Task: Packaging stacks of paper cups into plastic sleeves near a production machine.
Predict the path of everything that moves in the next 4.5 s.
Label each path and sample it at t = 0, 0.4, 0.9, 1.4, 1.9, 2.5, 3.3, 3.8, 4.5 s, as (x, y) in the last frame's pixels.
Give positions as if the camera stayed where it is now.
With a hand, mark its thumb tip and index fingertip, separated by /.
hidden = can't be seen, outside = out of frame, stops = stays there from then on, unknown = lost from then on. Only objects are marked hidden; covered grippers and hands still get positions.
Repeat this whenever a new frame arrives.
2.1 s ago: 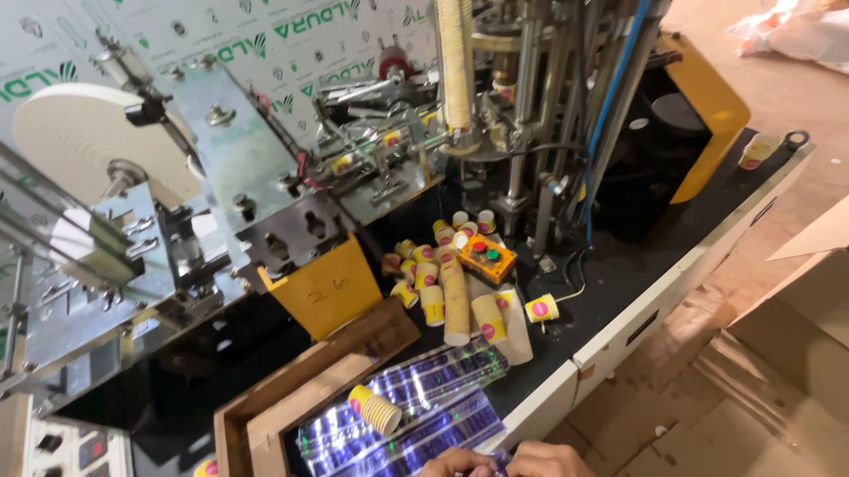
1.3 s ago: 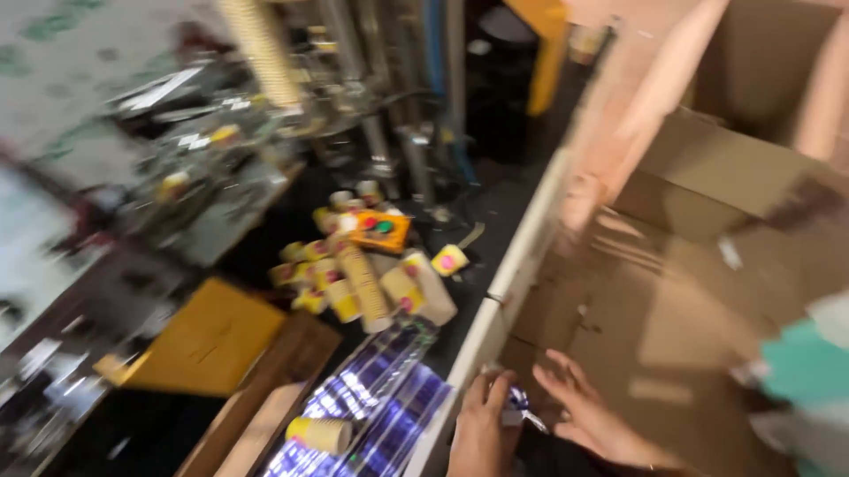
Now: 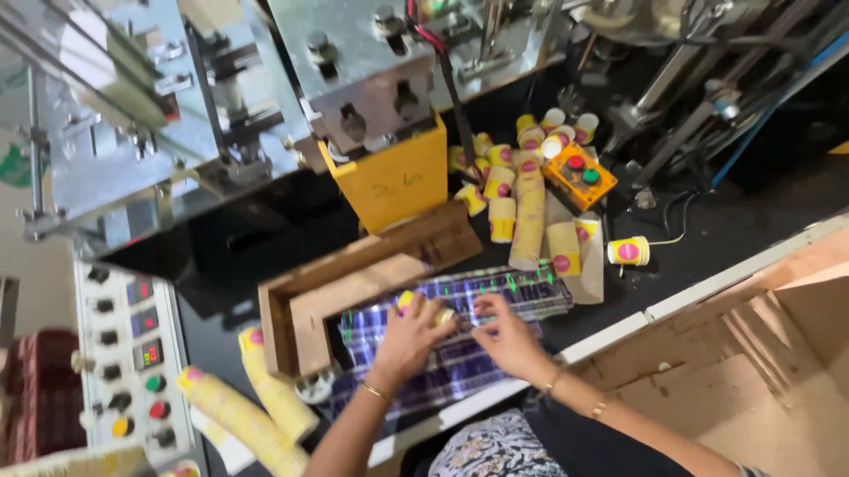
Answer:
short stack of yellow paper cups: (427, 311) (306, 274) (306, 286) (306, 286) (306, 286) (306, 286) (306, 286) (306, 291) (317, 292)
long stack of yellow paper cups: (528, 212) (528, 212) (530, 216) (529, 218) (545, 221) (429, 253) (380, 263) (375, 266) (373, 267)
left hand: (432, 336)/(454, 321) (333, 288)/(345, 255) (533, 275)/(496, 253) (534, 257)/(501, 245) (542, 268)/(523, 261) (482, 252)/(492, 222) (422, 249)/(431, 241) (330, 298)/(320, 262) (537, 235)/(528, 193)
right hand: (473, 333)/(475, 302) (561, 230)/(566, 213) (535, 166)/(537, 154) (528, 171)/(532, 164) (541, 161)/(549, 158) (419, 281)/(411, 270) (442, 254)/(446, 242) (417, 261)/(440, 269) (544, 158)/(544, 155)

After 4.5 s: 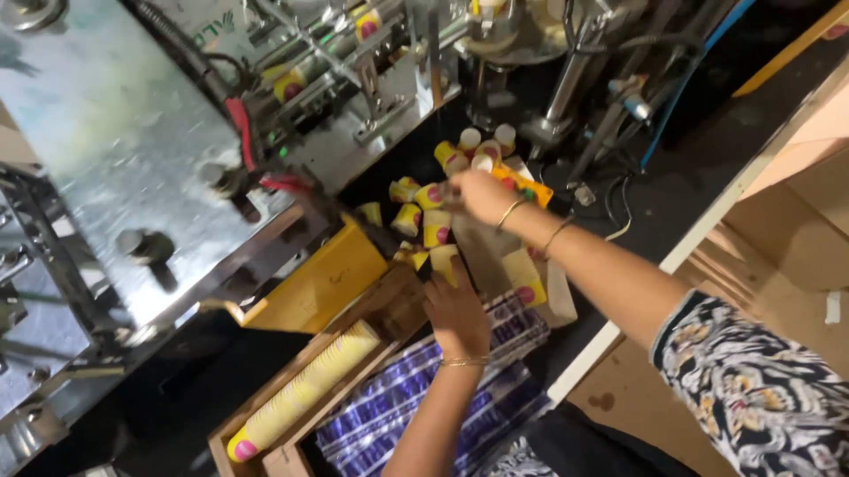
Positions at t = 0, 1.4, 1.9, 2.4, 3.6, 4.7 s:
long stack of yellow paper cups: (322, 375) (322, 375) (322, 375) (322, 375) (326, 390) (336, 408)
small stack of yellow paper cups: (446, 265) (460, 379) (448, 356) (437, 335) (393, 330) (357, 427)
few nested yellow paper cups: (436, 228) (468, 381) (467, 349) (467, 321) (400, 322) hidden
left hand: (479, 294)/(455, 255) (451, 432)/(440, 378) unknown
right hand: (459, 198)/(459, 194) (468, 389)/(469, 384) (448, 339)/(446, 322) (450, 349)/(451, 334) (410, 335)/(391, 307) (463, 406)/(446, 374)

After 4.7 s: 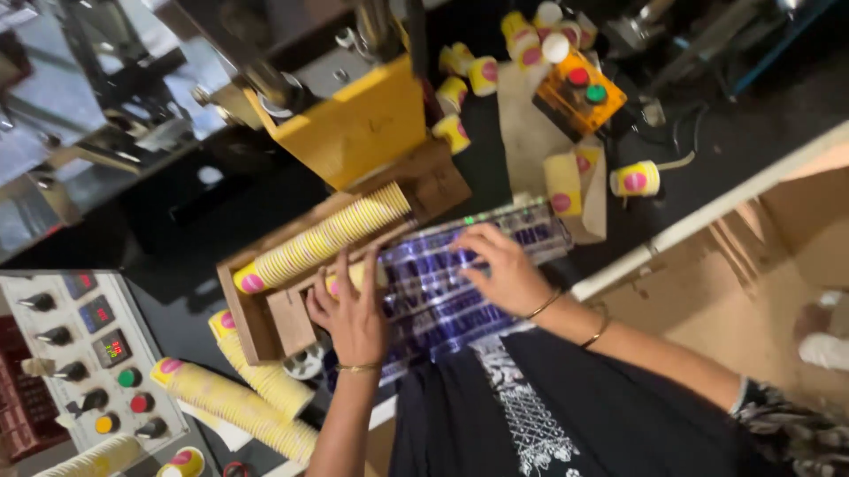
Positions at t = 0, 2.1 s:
small stack of yellow paper cups: (356, 278) (373, 348)
left hand: (364, 300)/(375, 256) (263, 302)/(206, 261)

